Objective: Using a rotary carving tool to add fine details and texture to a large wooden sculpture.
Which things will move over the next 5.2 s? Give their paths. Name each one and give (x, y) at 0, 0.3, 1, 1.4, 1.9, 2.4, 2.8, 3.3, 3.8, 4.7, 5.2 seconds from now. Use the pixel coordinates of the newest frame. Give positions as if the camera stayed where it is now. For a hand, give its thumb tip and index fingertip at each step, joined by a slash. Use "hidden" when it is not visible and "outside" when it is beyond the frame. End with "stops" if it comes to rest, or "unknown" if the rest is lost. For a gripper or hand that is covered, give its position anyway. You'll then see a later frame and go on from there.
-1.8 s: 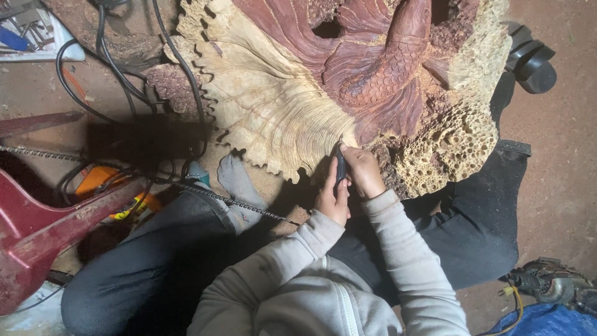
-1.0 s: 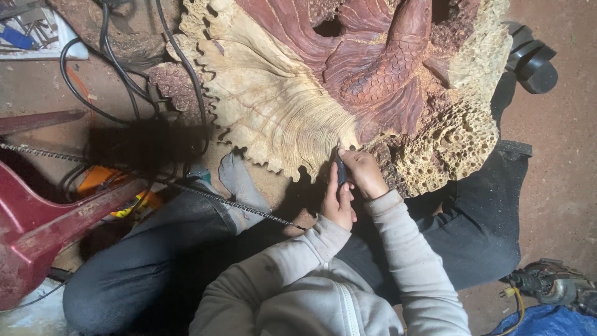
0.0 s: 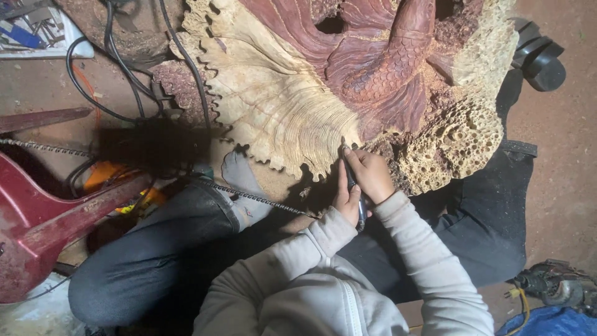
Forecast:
dark rotary carving handpiece: (354, 187) (354, 184) (358, 188) (359, 190) (345, 206) (325, 207) (326, 207) (327, 209) (330, 210) (336, 214) (354, 198)
left hand: (356, 185)/(342, 161) (358, 185)/(342, 161) (360, 186)/(343, 164) (361, 188)/(343, 167) (332, 208)/(346, 185) (335, 201)/(346, 188) (336, 200)/(346, 187) (337, 200)/(345, 186) (336, 199)/(347, 187) (341, 204)/(352, 192) (342, 212)/(350, 177)
right hand: (348, 151)/(348, 168) (347, 150)/(349, 168) (348, 152)/(350, 168) (346, 153)/(350, 170) (351, 165)/(345, 181) (331, 161)/(325, 176) (334, 162)/(326, 177) (333, 162)/(326, 178) (329, 160)/(324, 178) (336, 168)/(332, 184) (355, 163)/(347, 170)

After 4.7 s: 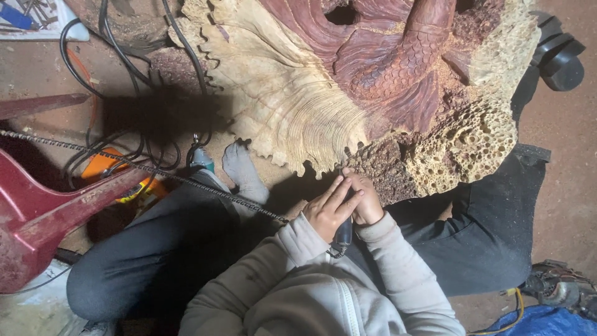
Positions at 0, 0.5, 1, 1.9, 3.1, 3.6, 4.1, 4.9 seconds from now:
dark rotary carving handpiece: (345, 214) (364, 198) (367, 202) (364, 211) (339, 211) stops
left hand: (351, 204)/(364, 192) (350, 211)/(362, 177) (378, 209)/(360, 186) (370, 217)/(359, 202) (346, 200)/(355, 189) (347, 199)/(356, 189) (348, 205)/(356, 194) (343, 201)/(354, 190)
right hand: (347, 167)/(342, 183) (367, 163)/(358, 169) (358, 168)/(356, 181) (359, 177)/(357, 191) (345, 169)/(341, 183) stops

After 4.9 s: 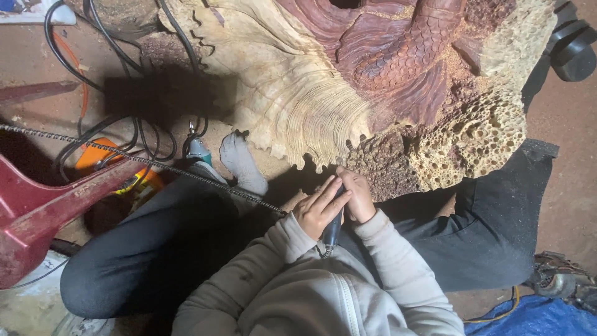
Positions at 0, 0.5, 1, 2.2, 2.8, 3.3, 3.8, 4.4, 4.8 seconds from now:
dark rotary carving handpiece: (335, 213) (336, 214) (330, 210) (328, 207) (347, 212) (362, 186) (364, 187) (374, 190) (373, 190)
left hand: (341, 202)/(352, 191) (344, 206)/(353, 194) (337, 201)/(349, 191) (336, 194)/(345, 185) (355, 206)/(364, 192) (371, 178)/(370, 178) (371, 178)/(368, 179) (384, 180)/(377, 184) (381, 180)/(375, 182)
right hand: (342, 168)/(339, 183) (343, 171)/(340, 185) (340, 167)/(338, 182) (339, 161)/(336, 182) (351, 164)/(346, 179) (362, 145)/(357, 156) (357, 147)/(352, 158) (361, 149)/(355, 161) (359, 148)/(356, 162)

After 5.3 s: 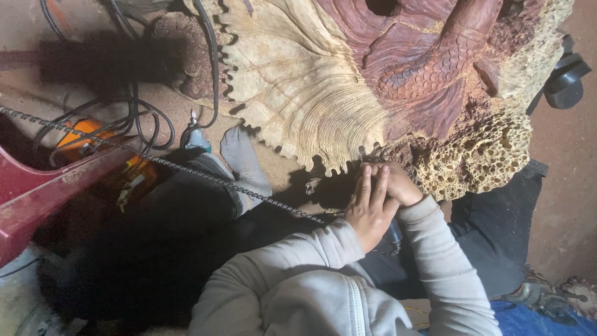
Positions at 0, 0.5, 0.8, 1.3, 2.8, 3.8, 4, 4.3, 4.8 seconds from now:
dark rotary carving handpiece: (383, 208) (385, 210) (378, 203) (377, 199) (362, 155) (368, 115) (368, 112) (362, 113) (359, 111)
left hand: (393, 202)/(389, 200) (391, 206)/(389, 203) (390, 195)/(386, 197) (388, 191)/(385, 191) (393, 168)/(406, 163) (384, 121)/(400, 108) (384, 120)/(411, 108) (373, 120)/(399, 111) (371, 115)/(391, 112)
right hand: (369, 164)/(363, 177) (368, 166)/(364, 180) (372, 157)/(362, 167) (371, 154)/(362, 163) (383, 121)/(368, 121) (403, 92)/(385, 97) (398, 93)/(382, 96) stops

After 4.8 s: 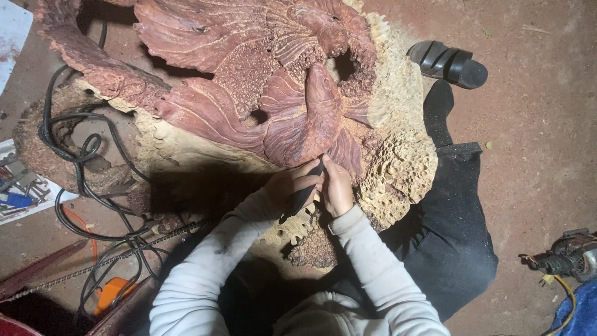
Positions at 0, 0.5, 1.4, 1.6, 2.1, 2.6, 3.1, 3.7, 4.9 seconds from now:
dark rotary carving handpiece: (304, 189) (301, 191) (295, 193) (294, 193) (292, 193) (292, 194) (293, 196) (292, 199) (296, 217)
left hand: (313, 190)/(324, 182) (310, 191)/(321, 185) (306, 190)/(315, 187) (305, 190)/(313, 188) (302, 192)/(311, 190) (301, 195)/(309, 193) (303, 197)/(311, 194) (303, 200)/(310, 197) (312, 216)/(314, 213)
right hand: (328, 158)/(320, 168) (328, 160)/(320, 167) (325, 162)/(315, 169) (324, 163)/(314, 169) (321, 164)/(311, 170) (317, 165)/(308, 172) (315, 167)/(305, 174) (311, 168)/(302, 176) (302, 187)/(296, 198)

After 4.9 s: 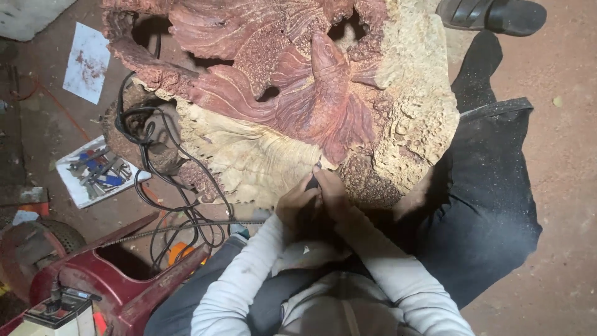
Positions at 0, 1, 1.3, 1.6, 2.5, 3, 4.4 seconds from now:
dark rotary carving handpiece: (308, 195) (309, 199) (308, 200) (308, 202) (313, 204) (315, 207) (339, 212)
left hand: (320, 192)/(320, 189) (323, 195)/(326, 190) (321, 196)/(325, 192) (321, 198)/(324, 193) (328, 204)/(333, 196) (329, 207)/(332, 199) (104, 262)/(100, 259)
right hand: (315, 169)/(311, 179) (321, 165)/(313, 177) (320, 165)/(312, 177) (319, 168)/(311, 180) (321, 172)/(313, 181) (321, 175)/(314, 183) (345, 179)/(339, 187)

